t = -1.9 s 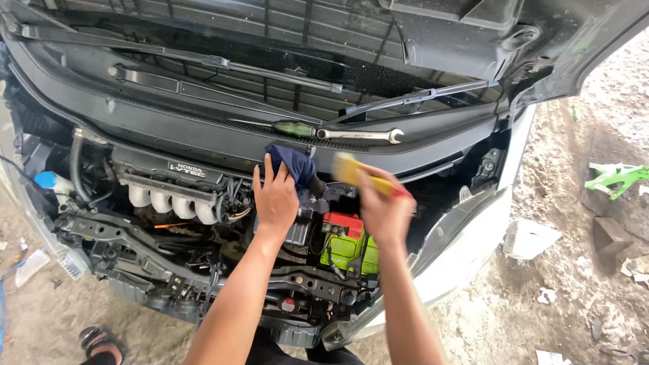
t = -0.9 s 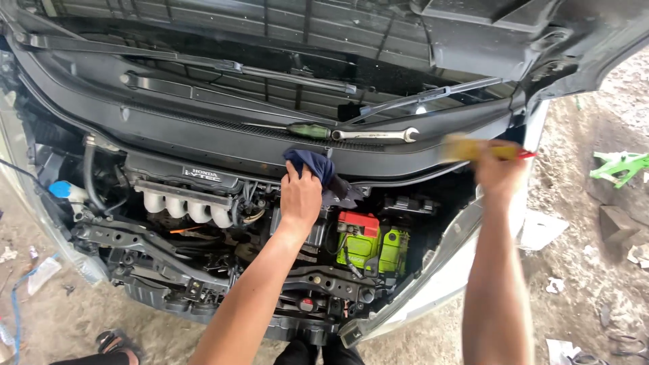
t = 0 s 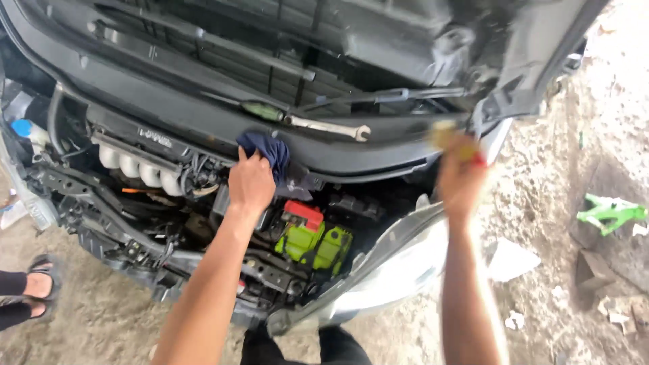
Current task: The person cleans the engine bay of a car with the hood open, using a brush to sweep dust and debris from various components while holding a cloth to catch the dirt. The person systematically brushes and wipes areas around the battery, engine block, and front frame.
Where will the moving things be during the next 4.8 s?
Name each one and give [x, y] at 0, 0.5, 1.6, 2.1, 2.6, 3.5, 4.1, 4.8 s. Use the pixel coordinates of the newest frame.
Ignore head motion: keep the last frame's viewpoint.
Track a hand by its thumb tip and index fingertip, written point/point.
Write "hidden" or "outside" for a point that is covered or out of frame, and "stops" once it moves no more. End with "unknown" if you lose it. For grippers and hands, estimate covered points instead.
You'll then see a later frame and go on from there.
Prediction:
yellow paintbrush with red tip: [457, 145] [457, 170] [452, 167] [441, 174] [497, 220] [487, 260] [483, 262] [487, 184]
dark blue cloth: [269, 156] [295, 169] [289, 177] [298, 179] [342, 161] [436, 142] [423, 143] [352, 159]
left hand: [266, 170]/[264, 163] [290, 186]/[291, 170] [285, 191]/[287, 181] [302, 195]/[295, 185] [362, 166]/[360, 141] [461, 156]/[467, 129] [443, 152]/[444, 134] [362, 164]/[358, 149]
right hand: [452, 140]/[450, 142] [446, 164]/[448, 157] [443, 174]/[436, 162] [436, 172]/[437, 165] [492, 217]/[495, 215] [481, 253]/[479, 247] [477, 254]/[474, 248] [475, 178]/[483, 170]

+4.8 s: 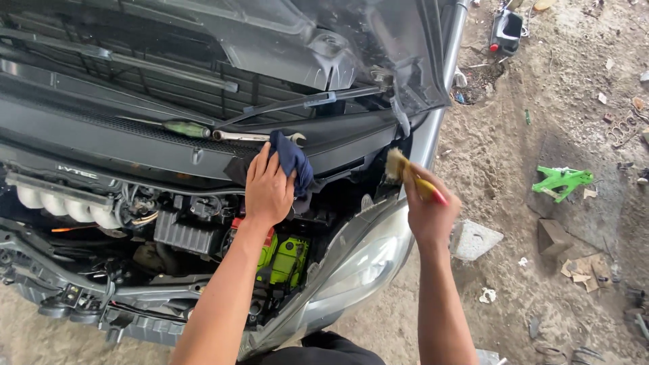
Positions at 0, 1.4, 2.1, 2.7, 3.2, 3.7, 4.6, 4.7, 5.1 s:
yellow paintbrush with red tip: [415, 177] [410, 182] [403, 186] [451, 269] [447, 290] [453, 288] [442, 283] [443, 285] [435, 279]
dark blue cloth: [284, 167] [283, 167] [283, 169] [334, 171] [383, 182] [384, 184] [390, 179] [384, 192] [387, 183]
left hand: [295, 172]/[290, 156] [297, 168]/[290, 152] [298, 169]/[291, 154] [370, 179]/[375, 169] [390, 205]/[391, 187] [392, 207]/[391, 188] [399, 202]/[391, 189] [389, 217]/[385, 199] [392, 210]/[391, 193]
right hand: [403, 173]/[409, 165] [403, 179]/[403, 177] [393, 183]/[393, 179] [443, 264]/[448, 256] [442, 284]/[441, 276] [449, 281]/[449, 275] [438, 276]/[437, 271] [438, 277]/[437, 271] [428, 271]/[428, 265]

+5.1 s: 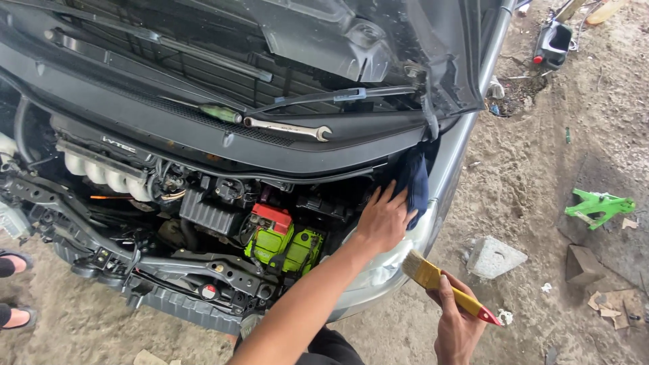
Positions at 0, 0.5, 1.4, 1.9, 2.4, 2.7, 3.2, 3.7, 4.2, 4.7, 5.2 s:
yellow paintbrush with red tip: [449, 288] [378, 231] [321, 222] [326, 217] [305, 211] [291, 213] [301, 228] [298, 232] [291, 223] [309, 236] [307, 233]
dark blue cloth: [411, 187] [270, 273] [284, 262] stops
left hand: [412, 214]/[413, 197] [258, 275]/[277, 275] [287, 270]/[284, 263] stops
right hand: [443, 279]/[443, 273] [371, 225]/[376, 219] [315, 220]/[318, 214] [325, 212]/[326, 209] [300, 214]/[298, 205] [286, 220]/[285, 212] [299, 240]/[293, 231] [301, 242]/[289, 231] [291, 235]/[285, 218] [311, 244]/[310, 228] [308, 234]/[303, 225]

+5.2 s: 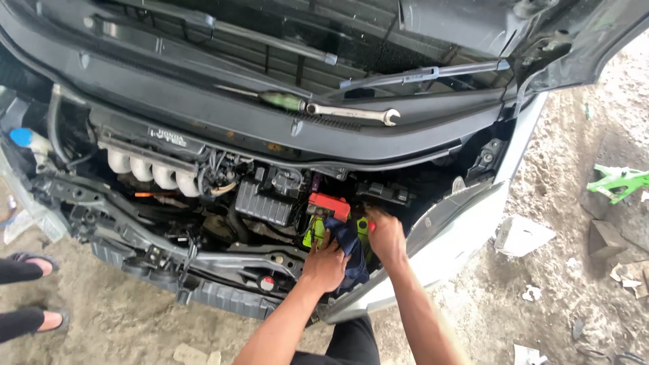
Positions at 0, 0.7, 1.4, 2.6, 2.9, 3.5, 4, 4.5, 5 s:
yellow paintbrush with red tip: [370, 220] [478, 273] [478, 261] [476, 273] [487, 283] [487, 276] [493, 283] [487, 274] [497, 284]
dark blue cloth: [348, 250] [367, 193] [367, 197] [375, 195] [378, 195] [384, 199] [379, 197] [372, 194] [377, 199]
left hand: [348, 257]/[344, 247] [379, 197]/[357, 188] [378, 200]/[377, 197] [408, 209]/[406, 193] [400, 204]/[411, 198] [374, 214]/[404, 206] [374, 216]/[400, 208] [382, 212]/[381, 179] [370, 214]/[398, 209]
right hand: [371, 221]/[365, 213] [468, 266]/[474, 258] [471, 255]/[473, 247] [471, 264]/[473, 258] [483, 272]/[486, 268] [482, 267]/[485, 263] [489, 273]/[493, 271] [483, 266]/[487, 261] [494, 272]/[497, 270]

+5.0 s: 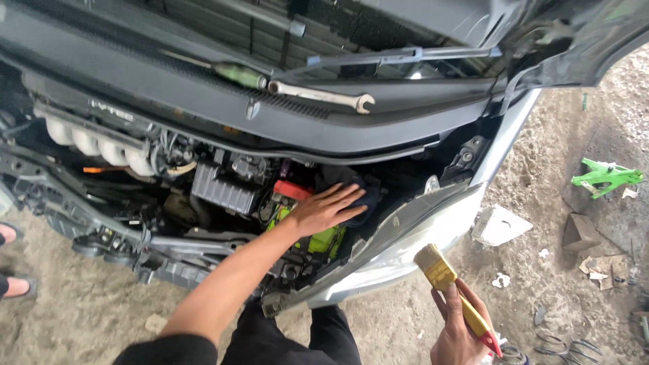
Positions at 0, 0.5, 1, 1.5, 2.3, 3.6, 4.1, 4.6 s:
yellow paintbrush with red tip: [455, 297] [463, 303] [451, 299] [434, 284] [333, 232] [346, 232] [452, 339] [431, 336]
dark blue cloth: [345, 193] [325, 199] [360, 215] [359, 218] [284, 268] [290, 253] [350, 237] [352, 247]
left hand: [337, 208]/[366, 205] [322, 216]/[326, 205] [369, 214]/[357, 230] [367, 220]/[364, 226] [284, 270]/[291, 255] [287, 257]/[290, 247] [356, 233]/[370, 237] [367, 237]/[366, 230]
right hand: [454, 286]/[458, 281] [460, 291]/[468, 286] [447, 287]/[453, 282] [429, 277]/[433, 269] [337, 245]/[338, 239] [338, 231]/[351, 232] [453, 332]/[453, 329] [431, 322]/[426, 326]

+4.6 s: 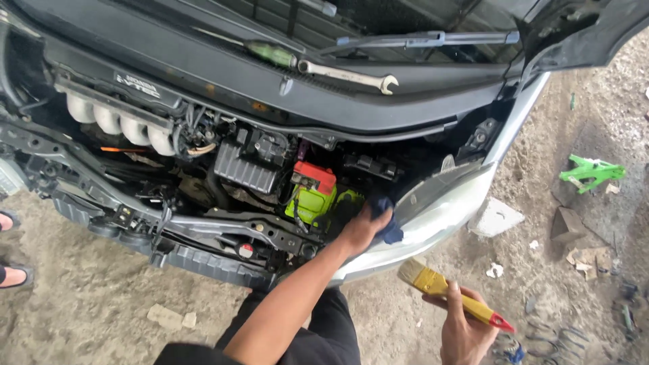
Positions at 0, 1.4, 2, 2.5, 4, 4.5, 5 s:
yellow paintbrush with red tip: [453, 294] [358, 201] [355, 206] [362, 213] [319, 201] [314, 199] [342, 283]
dark blue cloth: [372, 220] [291, 218] [296, 214] [293, 216] [252, 226] [255, 213] [307, 204]
left hand: [390, 209]/[383, 207] [289, 233]/[297, 216] [294, 228]/[306, 209] [291, 227]/[305, 209] [251, 236]/[254, 238] [261, 221]/[259, 242] [317, 234]/[315, 199]
right hand: [453, 281]/[447, 286] [352, 200]/[355, 197] [342, 205]/[345, 209] [348, 213]/[353, 226] [316, 207]/[313, 199] [307, 208]/[307, 198] [337, 283]/[336, 275]

